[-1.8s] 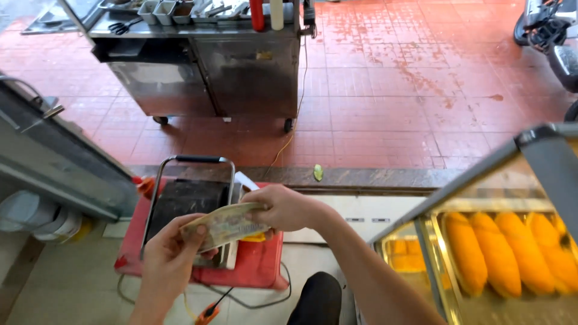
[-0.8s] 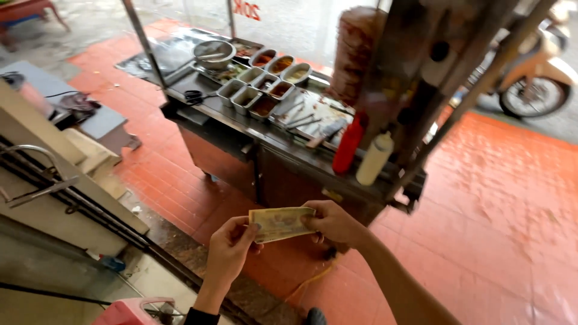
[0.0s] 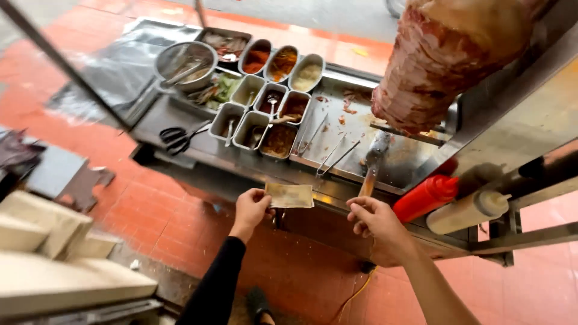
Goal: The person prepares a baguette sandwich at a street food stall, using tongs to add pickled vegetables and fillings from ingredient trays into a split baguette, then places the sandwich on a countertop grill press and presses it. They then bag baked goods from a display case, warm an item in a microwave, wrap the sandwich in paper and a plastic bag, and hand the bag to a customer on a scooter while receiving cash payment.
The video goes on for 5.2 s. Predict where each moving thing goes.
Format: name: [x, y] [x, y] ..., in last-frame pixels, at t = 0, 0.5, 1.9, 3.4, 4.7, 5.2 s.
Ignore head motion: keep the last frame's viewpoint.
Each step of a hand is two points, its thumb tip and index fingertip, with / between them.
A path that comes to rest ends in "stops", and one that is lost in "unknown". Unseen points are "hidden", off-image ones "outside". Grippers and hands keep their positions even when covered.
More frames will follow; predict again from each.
yellowish banknotes: [289, 196] [298, 177] [302, 185] stops
clear plastic bag: hidden hidden [166, 173] [171, 152] [161, 177] [213, 192]
left hand: [270, 199]/[271, 198] [231, 189]/[228, 186] [176, 179]/[171, 177] [180, 147]/[161, 149] [161, 192]/[167, 174] [222, 191]/[220, 183]
right hand: [355, 210]/[349, 209] [275, 181]/[272, 183] [178, 185]/[180, 180] [217, 159]/[218, 160] [212, 189]/[218, 186] [259, 214]/[264, 197]

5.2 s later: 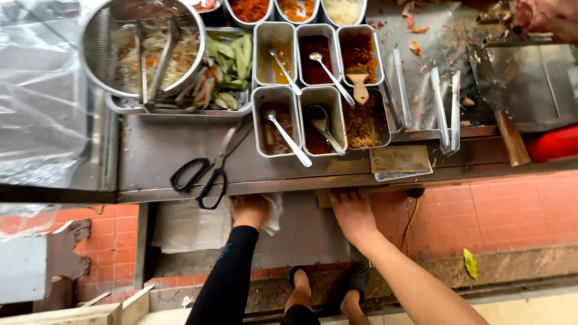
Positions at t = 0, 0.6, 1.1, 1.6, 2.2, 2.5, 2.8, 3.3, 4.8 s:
clear plastic bag: [269, 213] [267, 217] [277, 222] [277, 222] hidden hidden hidden hidden hidden
brown paper sleeve: [329, 198] [324, 203] [329, 204] [339, 217] outside outside outside outside outside
left hand: [268, 199]/[257, 189] [249, 224]/[253, 207] [277, 229]/[280, 217] [317, 229]/[319, 205] outside outside outside outside outside
right hand: [341, 212]/[335, 189] [326, 210]/[334, 204] [329, 215]/[338, 209] [340, 212]/[345, 210] outside outside outside outside outside

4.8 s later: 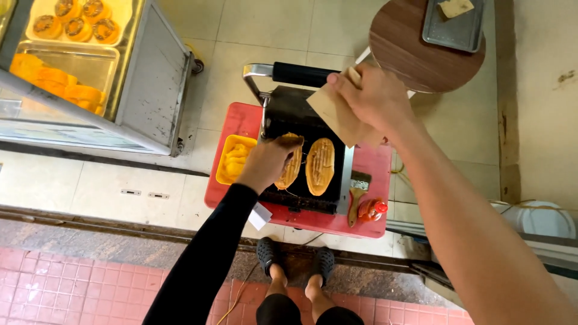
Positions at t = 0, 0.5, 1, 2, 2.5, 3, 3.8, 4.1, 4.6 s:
brown paper sleeve: [341, 113] [341, 120] [337, 112] [342, 108] [331, 236] [315, 228] [124, 317] outside outside
small basting brush: [289, 143] [292, 138] [323, 149] [319, 157] [190, 193] [226, 184] [229, 177] stops
black grill press lid: [303, 101] [305, 106] [301, 101] [302, 101] [307, 150] [303, 159] [295, 161] stops
left hand: [289, 156]/[298, 146] [295, 152]/[298, 150] [324, 166]/[328, 160] [324, 171]/[324, 168] [191, 206]/[203, 186] [224, 185]/[226, 185] [152, 319]/[115, 306] outside outside
right hand: [328, 78]/[349, 92] [325, 83]/[349, 94] [330, 73]/[348, 79] [327, 69]/[350, 82] [302, 219]/[321, 218] [296, 208]/[309, 206] [108, 272]/[107, 305] outside outside

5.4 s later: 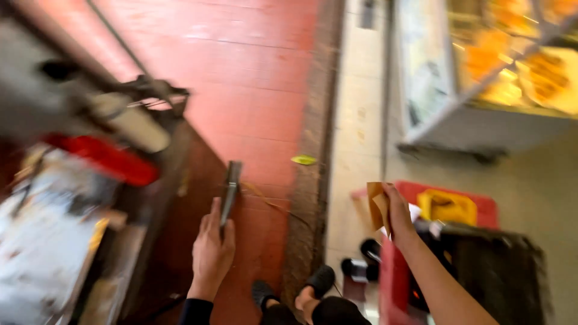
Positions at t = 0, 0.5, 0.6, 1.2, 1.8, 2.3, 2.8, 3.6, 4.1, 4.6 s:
brown paper sleeve: [378, 208] [438, 284] [428, 295] outside [522, 320] [460, 245] [387, 196] [200, 295] outside outside
black grill press lid: [488, 275] [488, 275] [490, 283] outside [547, 292] [501, 282] stops
steel tongs: [230, 194] [384, 210] [389, 219] [439, 246] [400, 211] [399, 200] [341, 219] outside outside outside
toasted baguette sandwich: hidden hidden hidden [501, 264] [446, 219] [455, 193] [394, 187] [189, 302] outside outside
left hand: [224, 222]/[207, 199] [372, 217]/[368, 205] [379, 220]/[375, 211] [428, 243]/[423, 243] [384, 205]/[386, 205] [378, 201]/[381, 197] [333, 230]/[333, 220] outside outside outside
right hand: [388, 185]/[377, 187] [446, 269]/[436, 276] [436, 279]/[424, 286] outside [508, 295]/[481, 299] [469, 248]/[454, 246] [394, 184]/[387, 181] [204, 272]/[201, 262] outside outside

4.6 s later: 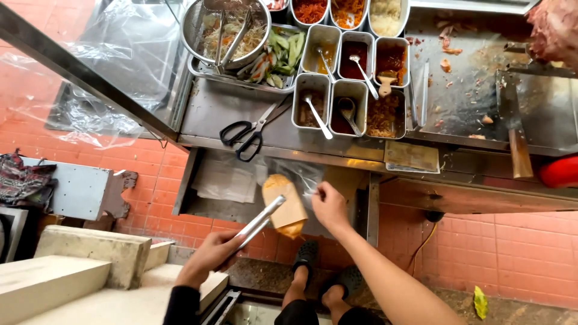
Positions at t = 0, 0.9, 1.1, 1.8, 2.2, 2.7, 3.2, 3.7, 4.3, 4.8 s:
clear plastic bag: [298, 179] [313, 201] [300, 196] [290, 198] stops
brown paper sleeve: [285, 206] [318, 189] [297, 178] [290, 176] stops
brown paper sleeve: [345, 183] [345, 183] [345, 183] [339, 181] [384, 205] outside outside outside outside outside
steel tongs: [256, 224] [300, 218] [280, 198] [286, 179] [402, 229] outside outside outside outside outside
toasted baguette sandwich: [284, 206] [318, 190] [300, 180] [289, 177] stops
left hand: [242, 237]/[247, 246] [293, 226]/[300, 231] [281, 205]/[284, 204] [279, 204]/[268, 196] [369, 237]/[376, 203] outside outside outside outside outside
right hand: [315, 193]/[316, 192] [331, 233]/[327, 235] [316, 214]/[319, 213] [347, 191]/[345, 200] [406, 226]/[402, 239] outside outside outside outside outside

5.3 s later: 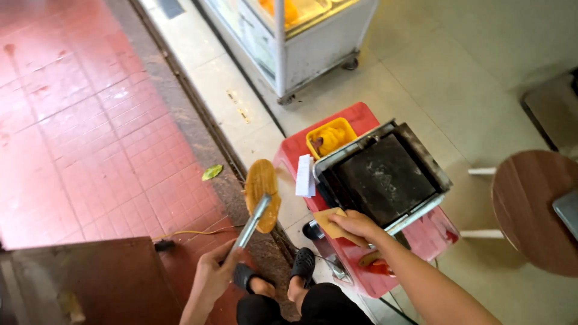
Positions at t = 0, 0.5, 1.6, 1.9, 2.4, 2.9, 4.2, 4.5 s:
brown paper sleeve: [338, 225] [237, 239] outside outside outside outside outside outside
steel tongs: [250, 226] [188, 321] outside outside outside outside outside outside
toasted baguette sandwich: [263, 195] [208, 249] outside outside outside outside outside outside
left hand: [239, 248]/[241, 239] outside/[192, 323] outside outside outside outside outside outside
right hand: [330, 216]/[331, 223] [223, 218]/[210, 226] outside outside outside outside outside outside

